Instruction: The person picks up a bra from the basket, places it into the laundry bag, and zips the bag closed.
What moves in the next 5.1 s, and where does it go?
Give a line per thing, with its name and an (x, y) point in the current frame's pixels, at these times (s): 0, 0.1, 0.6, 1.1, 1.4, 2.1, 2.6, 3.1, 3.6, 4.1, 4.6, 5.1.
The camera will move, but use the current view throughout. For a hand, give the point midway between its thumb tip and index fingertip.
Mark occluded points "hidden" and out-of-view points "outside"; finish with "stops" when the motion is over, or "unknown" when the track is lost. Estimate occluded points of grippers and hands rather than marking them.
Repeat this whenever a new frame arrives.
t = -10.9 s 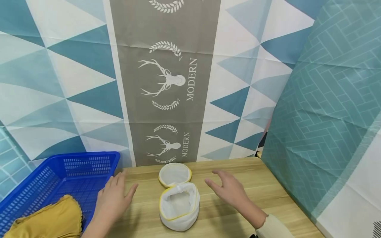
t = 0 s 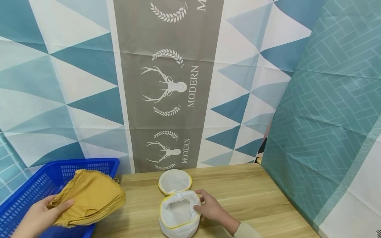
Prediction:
mustard yellow bra: hidden (92, 198) (101, 196) (107, 195) (114, 194) (126, 191) (131, 192) (135, 193) (141, 193) (146, 194) (153, 194) (160, 194)

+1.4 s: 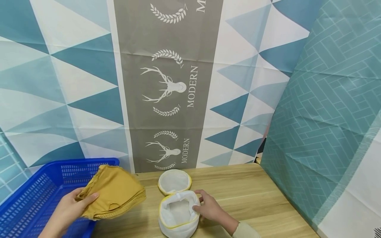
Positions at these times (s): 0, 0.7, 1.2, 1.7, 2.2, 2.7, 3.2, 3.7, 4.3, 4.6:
mustard yellow bra: (114, 193) (126, 191) (130, 192) (135, 192) (140, 193) (146, 194) (153, 194) (159, 193) (166, 195) (169, 195)
white mesh laundry bag with yellow trim: (179, 213) (179, 213) (179, 213) (179, 213) (179, 214) (179, 215) (180, 217) (179, 219) (179, 222) (178, 224)
left hand: (88, 192) (103, 190) (108, 190) (113, 191) (118, 192) (124, 192) (131, 193) (137, 193) (145, 194) (148, 194)

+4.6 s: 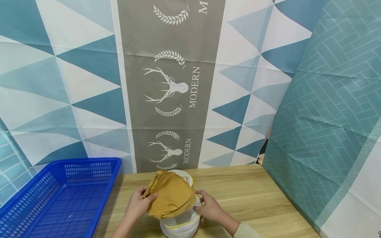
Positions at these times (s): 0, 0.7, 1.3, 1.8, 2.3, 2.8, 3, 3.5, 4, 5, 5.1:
mustard yellow bra: (170, 195) (176, 197) (175, 198) (175, 200) (175, 201) (177, 201) (178, 201) (180, 203) (181, 205) (184, 206) (184, 206)
left hand: (150, 194) (156, 196) (154, 195) (154, 194) (157, 193) (161, 191) (161, 191) (166, 191) (169, 193) (176, 195) (177, 195)

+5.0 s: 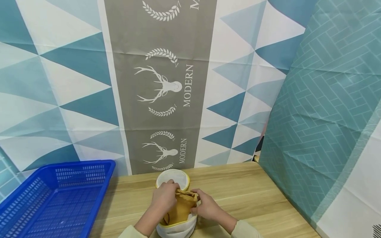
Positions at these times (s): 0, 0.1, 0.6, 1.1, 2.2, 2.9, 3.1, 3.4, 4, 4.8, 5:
left hand: (172, 197) (173, 197) (172, 197) (174, 197) (150, 201) (153, 198) (154, 197) (156, 198) (156, 197) (161, 197) (162, 199)
right hand: (187, 203) (186, 204) (185, 204) (185, 206) (185, 206) (184, 206) (182, 203) (185, 195) (182, 204) (180, 207) (180, 208)

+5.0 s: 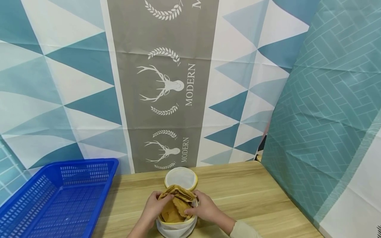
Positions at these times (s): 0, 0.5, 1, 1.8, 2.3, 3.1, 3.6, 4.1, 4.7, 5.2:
left hand: (164, 197) (163, 201) (165, 199) (163, 202) (164, 196) (161, 199) (164, 198) (170, 199) stops

